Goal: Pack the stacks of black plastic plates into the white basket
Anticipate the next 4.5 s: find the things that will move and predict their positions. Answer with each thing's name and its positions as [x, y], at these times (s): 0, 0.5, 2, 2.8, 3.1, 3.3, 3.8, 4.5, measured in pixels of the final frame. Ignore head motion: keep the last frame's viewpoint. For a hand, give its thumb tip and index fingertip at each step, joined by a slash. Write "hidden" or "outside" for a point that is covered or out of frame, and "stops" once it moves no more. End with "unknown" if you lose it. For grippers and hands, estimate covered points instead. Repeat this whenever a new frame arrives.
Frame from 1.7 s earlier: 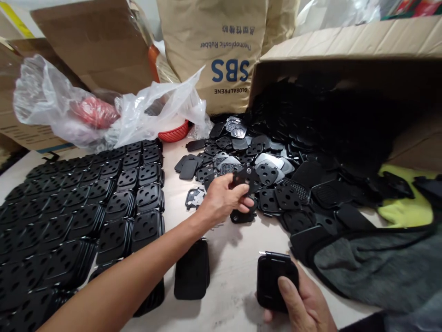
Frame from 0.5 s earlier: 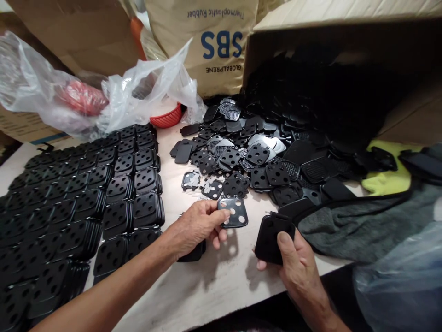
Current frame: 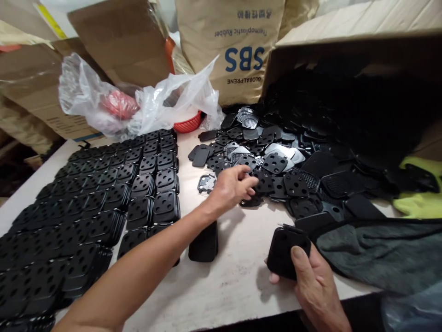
black hinged plastic plate: [288, 253] [283, 251] [281, 250] [256, 299] [270, 289] [274, 290] outside outside
small metal pin: hidden [207, 182] [264, 209] hidden hidden hidden [278, 327] hidden
left hand: [251, 179]/[251, 174] [207, 185]/[206, 185] [262, 213]/[262, 217] [257, 301]/[255, 296] [270, 300]/[266, 291] [276, 296]/[268, 287] outside/[222, 274] outside
right hand: [290, 246]/[278, 248] [287, 240]/[275, 246] [286, 242]/[273, 238] [278, 301]/[281, 277] [269, 302]/[265, 301] [272, 297]/[268, 301] outside outside

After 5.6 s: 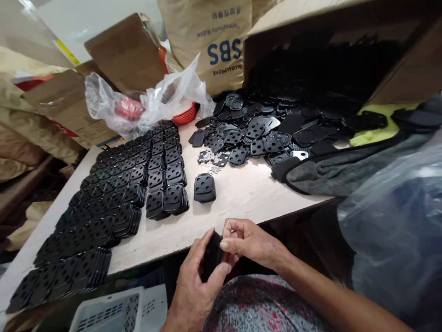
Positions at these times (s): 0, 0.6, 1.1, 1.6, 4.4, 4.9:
black hinged plastic plate: [211, 255] [212, 239] [210, 235] [227, 216] [228, 189] [228, 189]
left hand: [223, 261]/[214, 230] [222, 239]/[211, 215] [220, 233]/[206, 212] [229, 228]/[212, 205] unknown
right hand: [220, 245]/[227, 243] [228, 222]/[230, 226] [221, 229]/[227, 232] [228, 206]/[235, 215] [197, 216]/[201, 214] unknown

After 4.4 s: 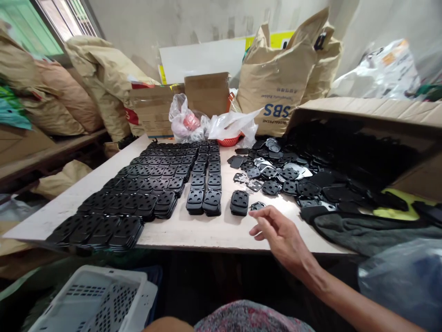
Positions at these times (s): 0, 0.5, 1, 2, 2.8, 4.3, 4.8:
white plastic basket: [93, 302] [93, 302] [93, 302] outside outside stops
stack of black plastic plates: [126, 231] [126, 231] [126, 231] [126, 231] [129, 232] [139, 237] [131, 255]

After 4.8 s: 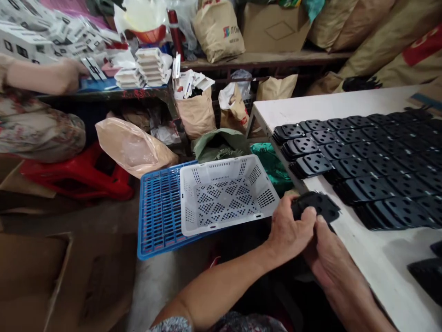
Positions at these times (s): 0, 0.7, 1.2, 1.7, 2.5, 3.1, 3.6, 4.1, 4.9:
stack of black plastic plates: [316, 208] [240, 236] [241, 234] [245, 233] [244, 229] [239, 207] [230, 198] [231, 205] [235, 205]
left hand: [310, 209]/[302, 197] [235, 241]/[227, 224] [235, 240]/[228, 224] [242, 240]/[234, 222] [244, 223]/[243, 218] [241, 203]/[240, 202] [234, 193]/[234, 195] [237, 201]/[235, 202] [236, 196]/[236, 200]

